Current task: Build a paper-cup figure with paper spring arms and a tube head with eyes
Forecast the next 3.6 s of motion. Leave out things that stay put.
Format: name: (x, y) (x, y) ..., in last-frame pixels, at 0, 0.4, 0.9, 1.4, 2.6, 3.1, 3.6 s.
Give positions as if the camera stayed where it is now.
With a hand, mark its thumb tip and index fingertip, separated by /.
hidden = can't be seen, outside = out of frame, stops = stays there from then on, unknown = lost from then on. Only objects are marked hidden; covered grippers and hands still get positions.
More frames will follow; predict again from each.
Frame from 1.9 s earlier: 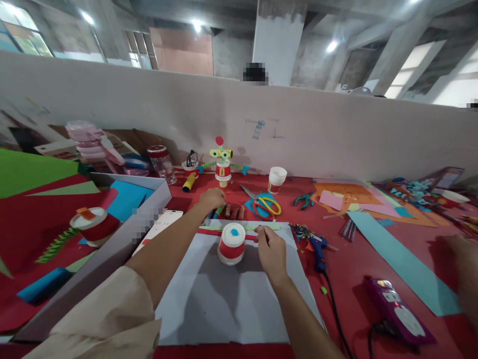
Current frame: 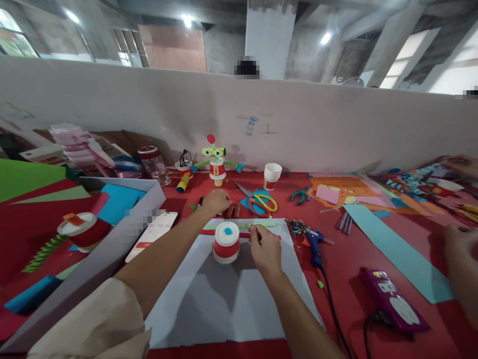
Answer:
red and green paper spring: (237, 210) (225, 202) (207, 188) (202, 270) (227, 279) (228, 276) (229, 271)
red and green paper spring: (230, 211) (220, 204) (203, 191) (198, 283) (227, 290) (228, 288) (229, 284)
left hand: (232, 205)/(229, 200) (243, 210)/(235, 206) (216, 201)/(218, 189) (190, 291)/(199, 255) (209, 310)/(210, 274) (220, 302)/(218, 267) (216, 307)/(213, 270)
right hand: (253, 226)/(246, 235) (253, 227)/(246, 235) (256, 226)/(249, 233) (265, 226)/(256, 228) (238, 301)/(235, 269) (240, 299)/(233, 265) (243, 292)/(234, 265)

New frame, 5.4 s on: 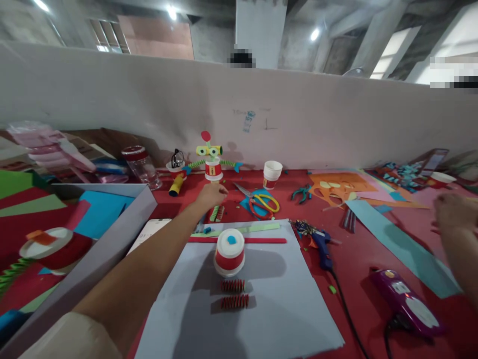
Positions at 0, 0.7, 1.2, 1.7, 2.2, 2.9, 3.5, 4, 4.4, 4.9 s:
blue paper piece: (250, 204) (250, 204) (251, 205) (252, 205) (238, 174) outside (174, 358) (183, 355) (185, 358) (204, 357)
left hand: (229, 196)/(226, 193) (246, 203)/(244, 198) (245, 204)/(242, 199) (248, 200)/(244, 196) (226, 172)/(227, 167) (159, 335)/(166, 279) (164, 353)/(164, 338) outside/(187, 345) outside/(189, 349) (202, 356)/outside

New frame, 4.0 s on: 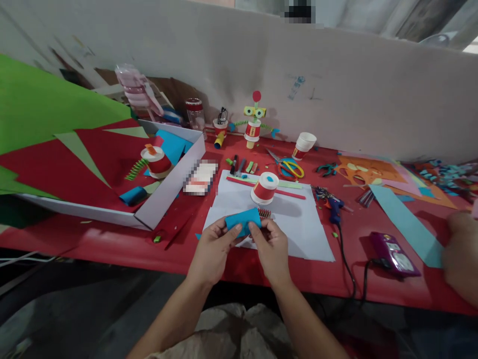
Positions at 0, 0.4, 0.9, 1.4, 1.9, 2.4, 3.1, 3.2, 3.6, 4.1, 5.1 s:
blue paper piece: (243, 222) (244, 225) (254, 227) (255, 228) (231, 159) (229, 159) (228, 162) (226, 163) (225, 162) (228, 162) (236, 168)
red and yellow scissors: (285, 165) (285, 165) (285, 165) (285, 165) (283, 163) (286, 183) (290, 220) (259, 230) (254, 221) (257, 221) (264, 213)
left hand: (247, 225)/(245, 219) (247, 225)/(245, 223) (252, 227)/(247, 236) (258, 243)/(253, 236) (234, 165)/(228, 168) (234, 161)/(228, 168) (230, 166)/(223, 169) (229, 167)/(222, 168) (228, 166)/(221, 167) (231, 167)/(223, 168) (240, 176)/(235, 176)
right hand: (250, 223)/(252, 231) (252, 223)/(259, 223) (252, 230)/(255, 224) (260, 232)/(264, 230) (291, 169)/(290, 170) unknown

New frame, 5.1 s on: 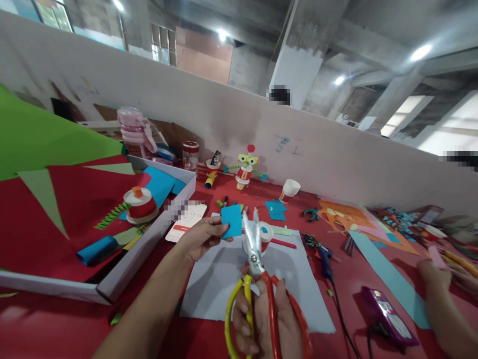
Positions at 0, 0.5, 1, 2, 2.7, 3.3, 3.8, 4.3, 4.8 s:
blue paper piece: (232, 220) (229, 215) (230, 216) (230, 217) (238, 239) (222, 236) (214, 243) (202, 241) (242, 287)
red and yellow scissors: (255, 265) (257, 283) (253, 282) (253, 285) (254, 268) (306, 265) (304, 276) (297, 277) (306, 287)
left hand: (237, 229)/(229, 227) (230, 219)/(219, 220) (230, 219)/(224, 219) (231, 216)/(227, 221) (243, 229)/(235, 230) (229, 228)/(220, 231) (211, 236)/(216, 233) (203, 229)/(203, 228) (245, 280)/(238, 274)
right hand: (387, 244)/(365, 246) (434, 254)/(440, 256) (392, 247)/(434, 260) (406, 248)/(440, 267) (401, 234)/(426, 257) (382, 232)/(373, 229) (298, 289)/(301, 277) (298, 293)/(299, 276) (243, 298)/(238, 300)

